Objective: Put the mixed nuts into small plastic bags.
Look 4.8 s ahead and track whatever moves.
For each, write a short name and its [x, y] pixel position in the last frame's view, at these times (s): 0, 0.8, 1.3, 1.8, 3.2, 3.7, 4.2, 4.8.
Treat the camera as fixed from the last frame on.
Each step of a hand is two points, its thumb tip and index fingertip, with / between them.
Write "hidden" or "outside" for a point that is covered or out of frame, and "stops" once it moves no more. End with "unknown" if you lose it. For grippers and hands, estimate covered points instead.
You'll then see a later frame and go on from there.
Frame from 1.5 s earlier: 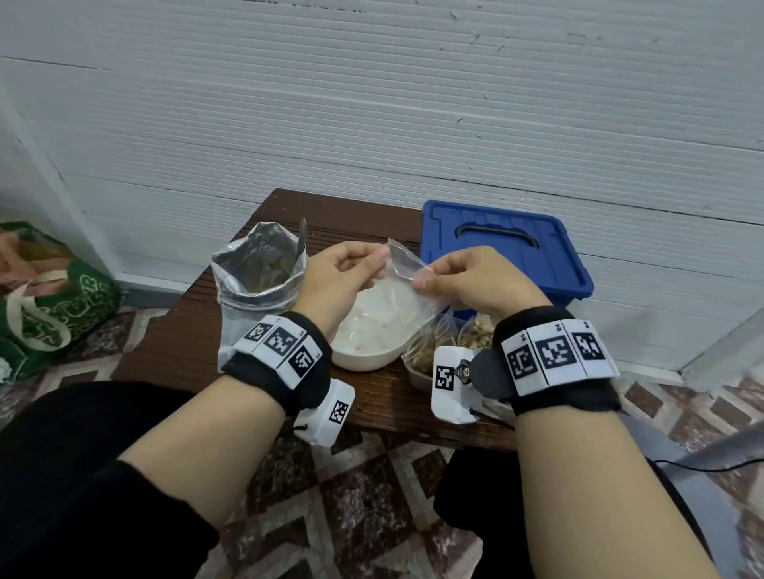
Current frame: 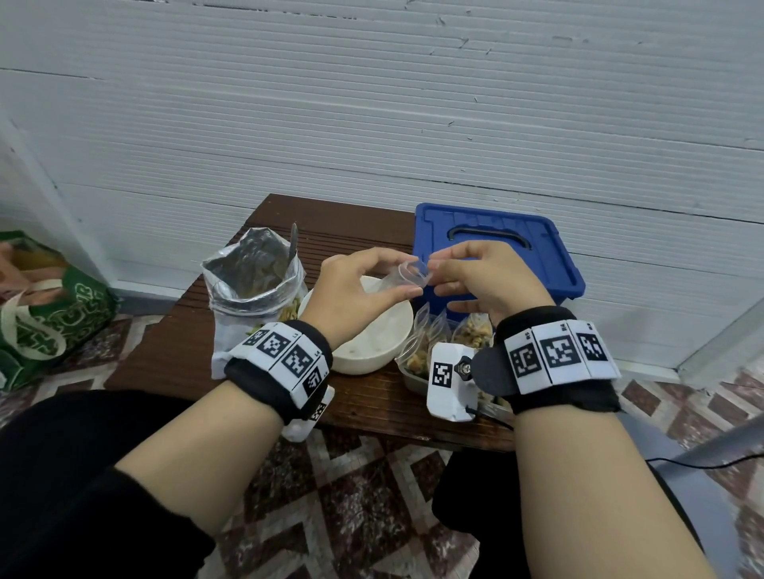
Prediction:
small clear plastic bag: [401, 282] [340, 244] [181, 204] [213, 234] [218, 244] [197, 250] [231, 254] [211, 234]
long metal spoon: [292, 246] [292, 246] [292, 246] [286, 262] [304, 273] [333, 242] [335, 223] [305, 171]
left hand: [419, 294]/[416, 264] [363, 246]/[350, 200] [200, 187]/[176, 156] [236, 230]/[240, 221] [241, 242]/[246, 231] [229, 259]/[235, 219] [255, 272]/[260, 228] [238, 232]/[234, 219]
right hand: [425, 265]/[427, 264] [412, 243]/[408, 251] [305, 237]/[316, 234] [283, 246]/[286, 256] [339, 234]/[327, 251] [380, 203]/[368, 221] [372, 186]/[358, 200] [342, 128]/[333, 134]

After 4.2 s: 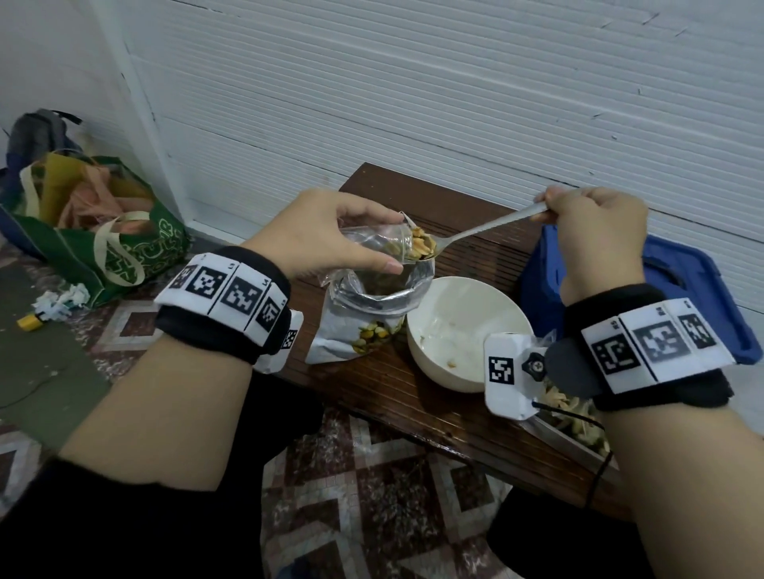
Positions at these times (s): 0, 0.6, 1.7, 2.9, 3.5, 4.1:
small clear plastic bag: [372, 245] [355, 218] [355, 245] [369, 240] [369, 219] [365, 229]
long metal spoon: [483, 227] [487, 165] [407, 269] [467, 210] [478, 158] [413, 250]
left hand: [398, 272]/[406, 220] [389, 223]/[380, 204] [391, 247]/[387, 232] [411, 260]/[401, 235] [397, 235]/[391, 220] [394, 235]/[388, 222]
right hand: [547, 193]/[535, 210] [572, 123]/[559, 130] [428, 234]/[420, 257] [528, 166]/[505, 186] [556, 108]/[534, 114] [436, 211]/[427, 216]

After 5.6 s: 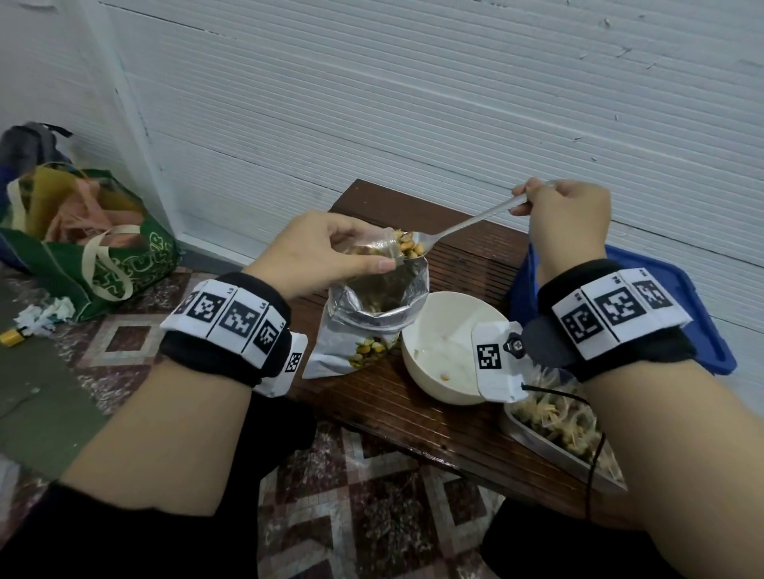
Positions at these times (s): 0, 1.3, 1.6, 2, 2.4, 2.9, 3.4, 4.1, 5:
small clear plastic bag: [368, 248] [358, 225] [364, 227] [480, 267] [637, 371] [642, 376] [623, 382] [612, 390] [606, 389]
long metal spoon: [468, 222] [414, 278] [417, 269] [422, 268] stops
left hand: [398, 266]/[394, 237] [386, 220]/[379, 198] [392, 219]/[388, 194] [478, 236]/[476, 199] [595, 332]/[605, 290] [591, 349]/[585, 324] [574, 352]/[564, 332] [569, 376]/[556, 351] [477, 374]/[470, 365]
right hand: [535, 181]/[512, 195] [424, 249]/[428, 261] [443, 231]/[440, 247] [522, 213]/[491, 244] [617, 296]/[602, 323] [692, 324]/[658, 340] [675, 323]/[647, 333] [674, 324]/[645, 330] [635, 306]/[604, 310]

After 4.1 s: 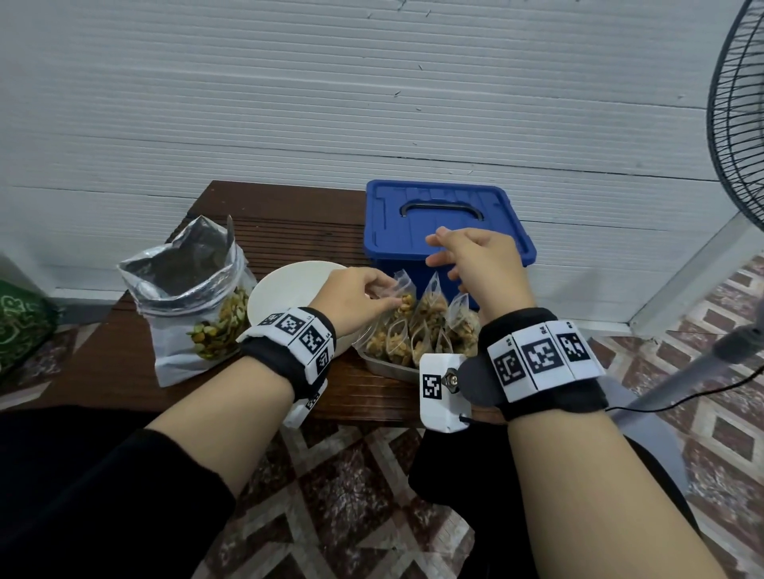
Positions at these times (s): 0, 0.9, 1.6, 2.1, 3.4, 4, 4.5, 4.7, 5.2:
small clear plastic bag: hidden hidden [343, 267] [352, 280] [378, 273] [355, 271] [330, 244] [282, 216] [118, 210]
left hand: [403, 302]/[395, 284] [340, 328]/[335, 322] [317, 234]/[332, 243] [335, 226]/[341, 236] [393, 314]/[392, 243] [382, 292]/[376, 260] [361, 263]/[350, 223] [314, 216]/[295, 194] [128, 178]/[116, 174]
right hand: [442, 227]/[423, 239] [407, 221]/[388, 232] [385, 233]/[376, 257] [366, 280]/[373, 270] [372, 281]/[384, 249] [379, 267]/[386, 247] [389, 232]/[389, 232] [365, 237]/[365, 237] [233, 222]/[255, 213]

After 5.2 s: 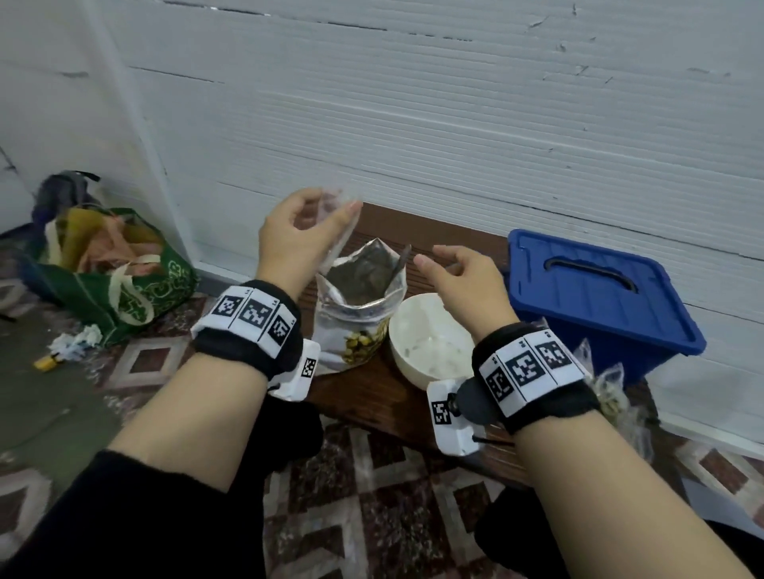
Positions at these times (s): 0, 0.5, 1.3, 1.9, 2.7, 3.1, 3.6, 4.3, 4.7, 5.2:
small clear plastic bag: [335, 227] [350, 250] [347, 242] [321, 258] [347, 249] [323, 256] [335, 258] stops
long metal spoon: [400, 265] [390, 289] [390, 284] [424, 255] [407, 208] [426, 220] [391, 257] [386, 278] [400, 268] [440, 234]
left hand: [356, 204]/[339, 198] [376, 249]/[364, 246] [372, 246]/[364, 238] [345, 278]/[342, 239] [376, 261]/[367, 241] [346, 269]/[338, 248] [355, 272]/[350, 251] [357, 276]/[352, 250] [349, 276]/[346, 251] [357, 275]/[352, 248]
right hand: [418, 253]/[429, 247] [397, 267]/[397, 274] [409, 250]/[410, 275] [474, 223]/[466, 244] [440, 172]/[434, 183] [471, 172]/[466, 189] [403, 228]/[403, 237] [386, 257]/[390, 273] [428, 229]/[424, 251] [492, 193]/[478, 216]

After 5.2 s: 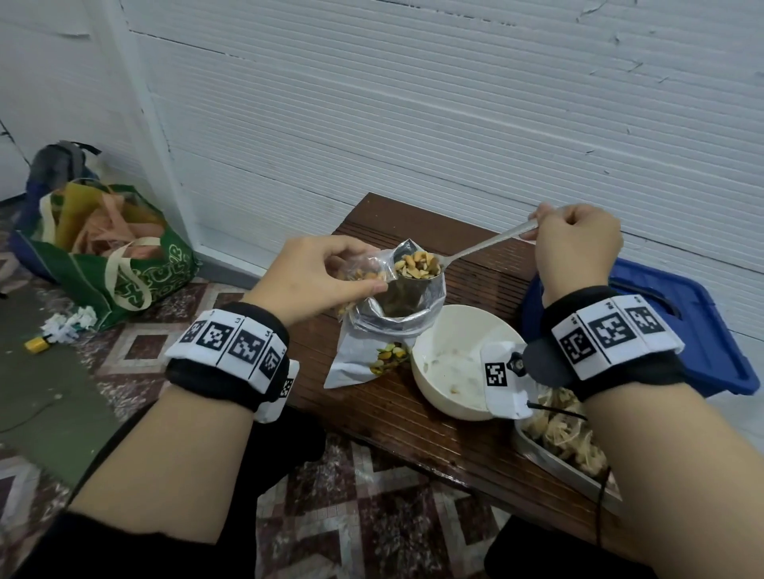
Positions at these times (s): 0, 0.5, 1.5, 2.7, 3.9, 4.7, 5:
small clear plastic bag: [362, 275] [392, 264] [365, 255] [361, 255] [364, 233] [372, 234] [412, 256]
long metal spoon: [477, 247] [466, 232] [418, 293] [478, 248] [499, 188] [429, 282] [433, 284]
left hand: [387, 292]/[380, 259] [417, 285]/[405, 250] [393, 268]/[380, 254] [385, 270]/[374, 245] [391, 242]/[374, 224] [397, 230]/[391, 198] [443, 246]/[438, 208]
right hand: [544, 207]/[526, 232] [522, 185]/[505, 210] [415, 270]/[417, 280] [542, 206]/[524, 225] [578, 140]/[561, 161] [437, 253]/[451, 268] [488, 234]/[473, 259]

